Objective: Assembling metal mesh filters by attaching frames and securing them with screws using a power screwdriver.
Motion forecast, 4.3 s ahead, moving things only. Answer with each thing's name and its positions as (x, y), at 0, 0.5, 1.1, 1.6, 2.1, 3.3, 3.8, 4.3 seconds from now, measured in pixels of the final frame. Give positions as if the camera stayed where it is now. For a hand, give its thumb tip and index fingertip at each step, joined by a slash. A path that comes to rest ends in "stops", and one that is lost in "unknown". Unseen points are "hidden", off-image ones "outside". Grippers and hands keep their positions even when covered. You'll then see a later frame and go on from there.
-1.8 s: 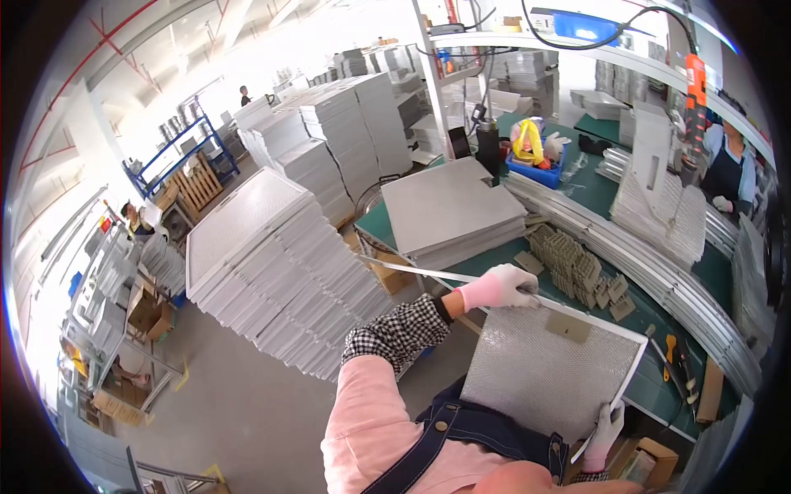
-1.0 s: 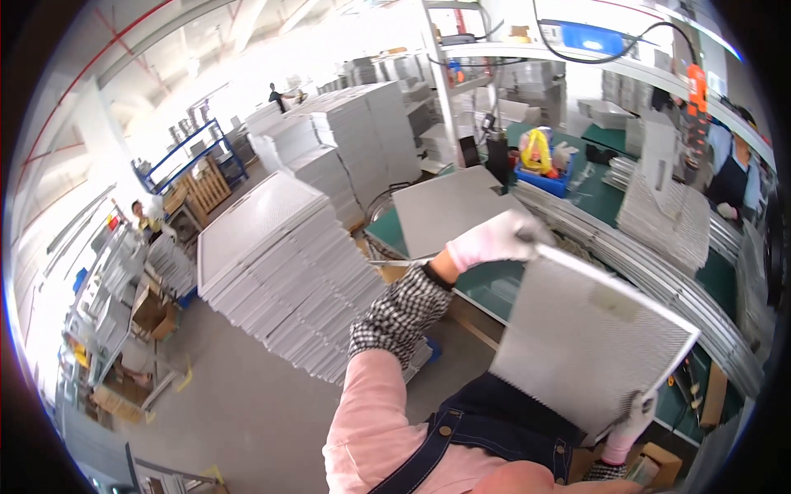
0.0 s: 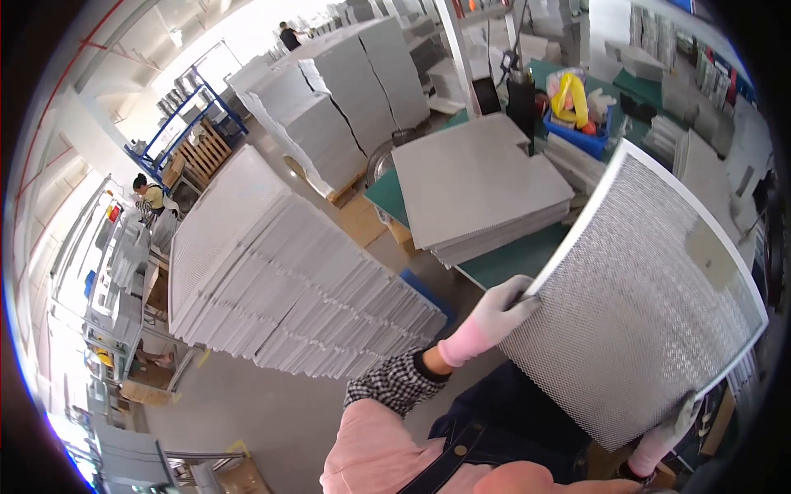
framed metal mesh filter: (640, 296) (606, 316) (602, 236) (617, 338) (559, 381) (554, 420) (553, 412) (573, 356)
left hand: (538, 303)/(537, 296) (499, 340)/(502, 337) (465, 282)/(470, 283) (538, 444)/(555, 423) (585, 319)/(587, 305) (618, 391)/(628, 375) (618, 372)/(628, 346) (572, 247)/(570, 241)
right hand: (686, 408)/(696, 391) (677, 386)/(677, 373) (699, 336)/(701, 311) (698, 335)/(698, 310) (615, 338)/(620, 333) (636, 402)/(631, 402) (631, 405)/(661, 363) (615, 416)/(627, 403)

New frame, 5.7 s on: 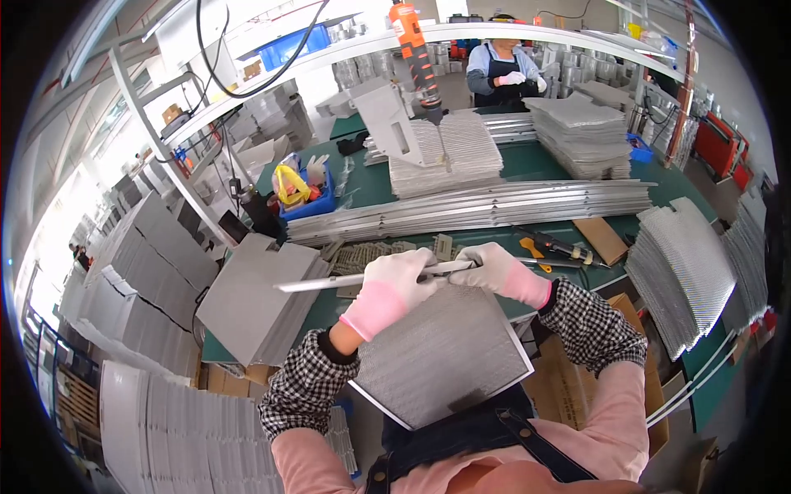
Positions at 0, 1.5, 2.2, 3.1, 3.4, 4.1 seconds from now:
framed metal mesh filter: (439, 352) (461, 359) (459, 359) (458, 365) (449, 363) (447, 363)
left hand: (442, 282)/(427, 267) (442, 311)/(436, 300) (411, 325)/(399, 313) (407, 348)/(406, 327) (389, 335)/(385, 320) (377, 332)/(378, 319)
right hand: (454, 279)/(461, 277) (466, 307)/(469, 297) (451, 314)/(448, 305) (464, 322)/(438, 317) (443, 323)/(418, 312) (407, 328)/(401, 317)

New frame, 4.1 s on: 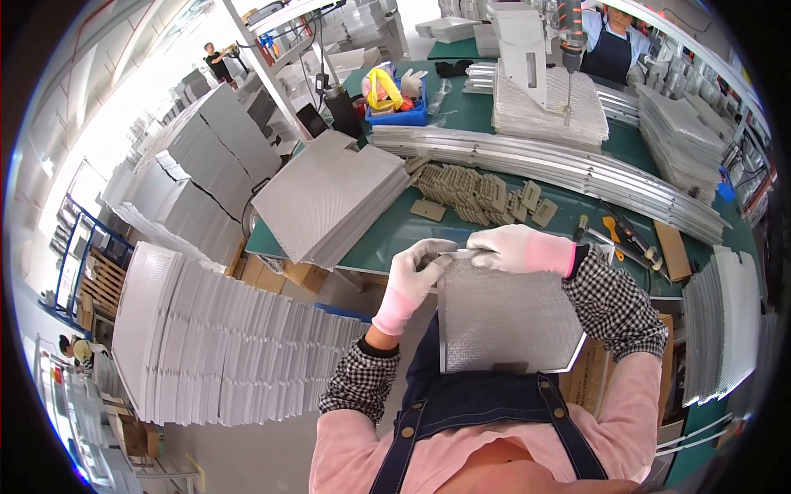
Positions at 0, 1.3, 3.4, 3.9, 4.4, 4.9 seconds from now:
framed metal mesh filter: (507, 315) (427, 193) (422, 196) (398, 184) (405, 207) (434, 195)
left hand: (448, 260)/(452, 247) (534, 184)/(529, 164) (527, 215)/(515, 201) (533, 197)/(519, 178) (545, 207)/(523, 195) (561, 194)/(527, 185)
right hand: (480, 266)/(475, 252) (589, 222)/(588, 220) (592, 219)/(592, 206) (564, 219)/(563, 212) (569, 198)/(570, 199) (589, 166)/(587, 154)

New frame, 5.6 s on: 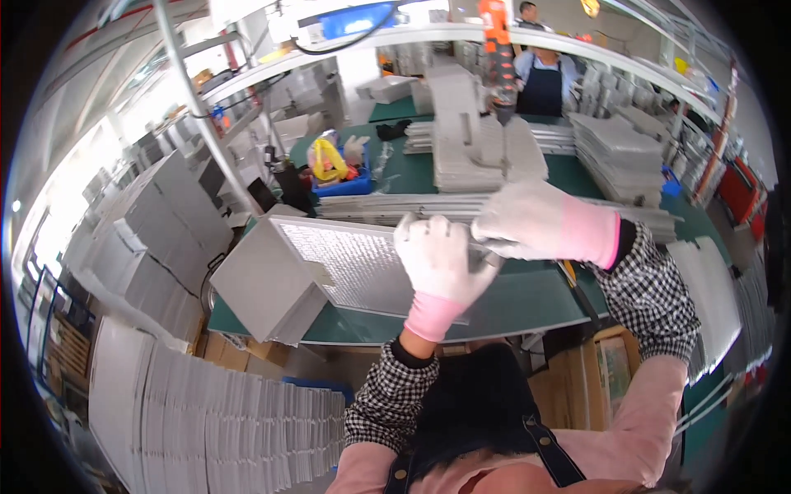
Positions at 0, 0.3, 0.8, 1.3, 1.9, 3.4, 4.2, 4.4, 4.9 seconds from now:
framed metal mesh filter: (368, 266) (384, 263) (383, 260) (372, 263) (374, 261) (371, 264) (369, 266) (366, 266) (396, 282)
black corded power screwdriver: hidden hidden (602, 276) (635, 128) (573, 123) (458, 99) (454, 110) (455, 104) (519, 79)
left hand: (489, 250)/(465, 238) (481, 238)/(455, 230) (487, 230)/(458, 226) (486, 223)/(469, 213) (493, 222)/(489, 206) (493, 230)/(488, 213) (492, 232)/(487, 227) (488, 232)/(483, 226) (463, 225)/(448, 203)
right hand: (491, 247)/(492, 234) (522, 244)/(505, 213) (611, 298)/(613, 279) (601, 152)/(589, 130) (554, 103)/(531, 92) (439, 73)/(420, 93) (428, 105)/(402, 128) (433, 93)/(410, 117) (474, 74)/(471, 88)

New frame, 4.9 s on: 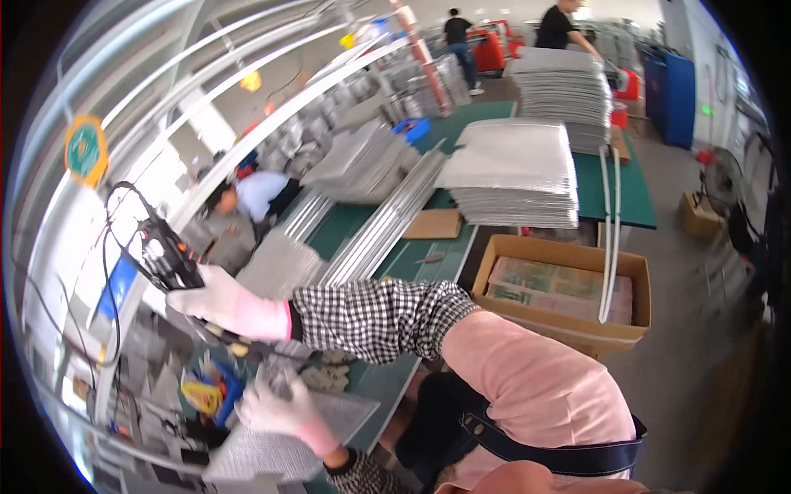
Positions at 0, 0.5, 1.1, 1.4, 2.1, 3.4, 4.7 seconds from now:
framed metal mesh filter: (287, 438) (355, 479) (389, 408) (370, 399) (374, 392) (363, 407) (376, 405)
black corded power screwdriver: (185, 282) (361, 245) (349, 267) (350, 259) (347, 267) (266, 324) (255, 348)
left hand: (283, 367)/(260, 364) outside (325, 471)/(328, 468) (302, 441)/(304, 433) (339, 419)/(330, 414) (337, 384)/(326, 393) (353, 387)/(341, 387)
right hand: (172, 301)/(182, 306) (349, 254)/(346, 254) (336, 272)/(340, 273) (338, 257)/(340, 257) (336, 271)/(338, 272) (269, 347)/(259, 347) (253, 364)/(260, 366)

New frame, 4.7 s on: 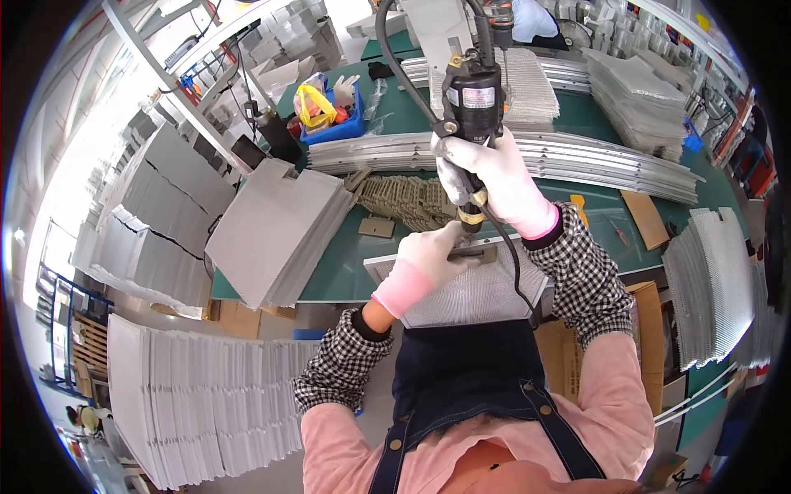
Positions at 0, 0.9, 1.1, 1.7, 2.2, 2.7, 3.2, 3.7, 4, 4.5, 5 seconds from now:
framed metal mesh filter: (470, 287) (465, 296) (462, 288) (480, 332) (534, 342) (527, 321) (535, 301) (543, 298) (531, 307) (507, 276) (485, 197)
black corded power screwdriver: (472, 136) (517, 180) (650, 195) (601, 212) (609, 222) (619, 234) stops
small hammer: hidden hidden (571, 249) (571, 249) (604, 220) (535, 317) (485, 278) (498, 253) (569, 225) (585, 229) (579, 222)
left hand: (471, 251)/(462, 239) (474, 282)/(463, 261) (405, 273)/(398, 248) (426, 342)/(421, 333) (462, 387)/(473, 376) (483, 389)/(508, 382) (501, 376)/(525, 364) (500, 373)/(527, 360) (474, 342)/(493, 334) (423, 283)/(423, 267) (422, 242)/(420, 241)
right hand: (439, 145)/(440, 153) (471, 202)/(463, 190) (663, 183)/(626, 165) (596, 220)/(604, 203) (604, 225)/(608, 227) (546, 326)/(538, 296) (494, 285)/(487, 262) (502, 256)/(504, 248) (572, 232)/(570, 210) (592, 230)/(589, 214) (582, 228)/(583, 218)

